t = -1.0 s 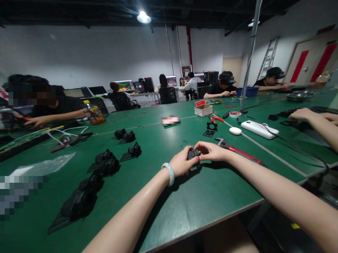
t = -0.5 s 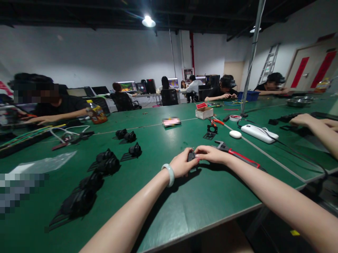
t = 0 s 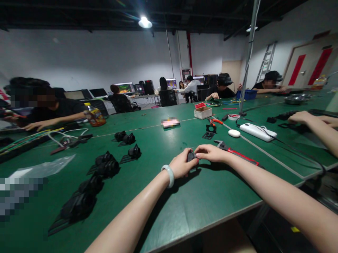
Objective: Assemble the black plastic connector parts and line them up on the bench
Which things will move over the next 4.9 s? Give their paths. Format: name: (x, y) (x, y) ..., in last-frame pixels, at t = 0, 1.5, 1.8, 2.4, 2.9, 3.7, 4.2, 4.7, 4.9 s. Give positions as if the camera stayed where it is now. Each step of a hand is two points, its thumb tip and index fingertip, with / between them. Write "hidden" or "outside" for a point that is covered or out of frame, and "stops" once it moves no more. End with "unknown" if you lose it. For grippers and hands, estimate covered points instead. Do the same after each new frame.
right hand: (197, 158)/(195, 155) (197, 157)/(194, 155) (200, 149)/(196, 150) stops

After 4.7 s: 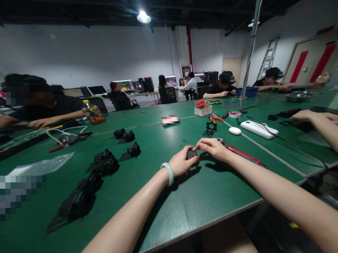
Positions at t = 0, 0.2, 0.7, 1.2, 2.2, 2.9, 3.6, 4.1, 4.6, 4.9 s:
right hand: (200, 147)/(196, 150) (200, 146)/(196, 150) (198, 147)/(195, 151) (199, 148)/(196, 148) (197, 159)/(194, 152) (196, 157)/(193, 152) (195, 160)/(192, 154) (196, 156)/(196, 153) (195, 157)/(194, 156) (198, 160)/(194, 151)

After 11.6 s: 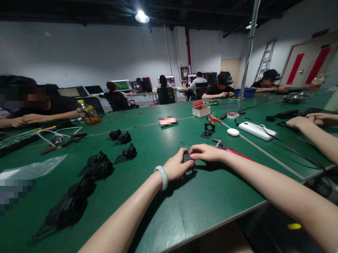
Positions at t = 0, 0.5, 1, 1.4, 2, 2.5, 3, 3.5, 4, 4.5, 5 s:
right hand: (192, 158)/(191, 157) (194, 167)/(191, 155) (193, 166)/(190, 155) (193, 165)/(190, 155) (193, 164)/(190, 156) (193, 163)/(190, 155) (194, 164)/(190, 155) (193, 163)/(190, 156) (192, 161)/(190, 157) (195, 166)/(190, 155) (193, 165)/(192, 157)

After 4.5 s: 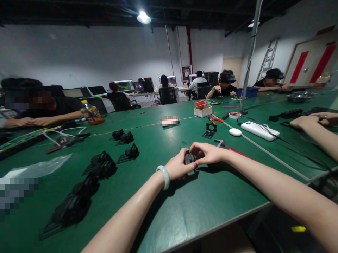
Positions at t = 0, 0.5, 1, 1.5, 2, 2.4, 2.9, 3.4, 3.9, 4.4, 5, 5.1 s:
black plastic connector with bracket: (190, 159) (189, 158) (189, 160) (189, 160) (181, 154) (182, 154) (180, 160) (179, 167) (175, 167) stops
red-handled adjustable wrench: (238, 153) (238, 153) (238, 153) (238, 153) (235, 150) (235, 143) (213, 149) (208, 156) (206, 161) stops
left hand: (198, 164)/(192, 154) (198, 164)/(192, 155) (198, 164)/(192, 154) (197, 168)/(191, 154) (184, 156)/(182, 148) (180, 154)/(184, 153) (174, 146)/(185, 156) (178, 149)/(185, 162) (175, 149)/(182, 164) unknown
right hand: (197, 166)/(192, 155) (195, 165)/(194, 157) (195, 164)/(193, 157) (196, 159)/(194, 156) (232, 156)/(229, 153) (223, 144)/(223, 142) (208, 151)/(204, 150) (206, 158)/(201, 156) (199, 182)/(192, 159) (195, 182)/(191, 158) (193, 179)/(193, 158) (193, 179)/(194, 158)

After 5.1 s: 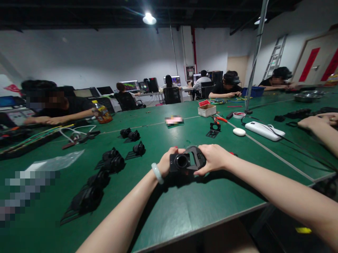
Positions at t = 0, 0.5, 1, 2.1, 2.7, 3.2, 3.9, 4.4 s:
black plastic connector with bracket: (180, 162) (180, 163) (181, 164) (188, 159) (191, 160) (192, 163) stops
red-handled adjustable wrench: (209, 156) (211, 156) (211, 155) (236, 141) (243, 144) (242, 147) stops
left hand: (180, 148)/(187, 160) (178, 148)/(185, 161) (179, 149)/(184, 162) (187, 151)/(187, 156) (189, 151)/(188, 156) (193, 159)/(193, 158) (193, 161)/(192, 158) (193, 162)/(191, 160)
right hand: (196, 175)/(198, 155) (198, 175)/(200, 154) (198, 175)/(201, 154) (216, 147)/(225, 142) (219, 145)/(230, 141) stops

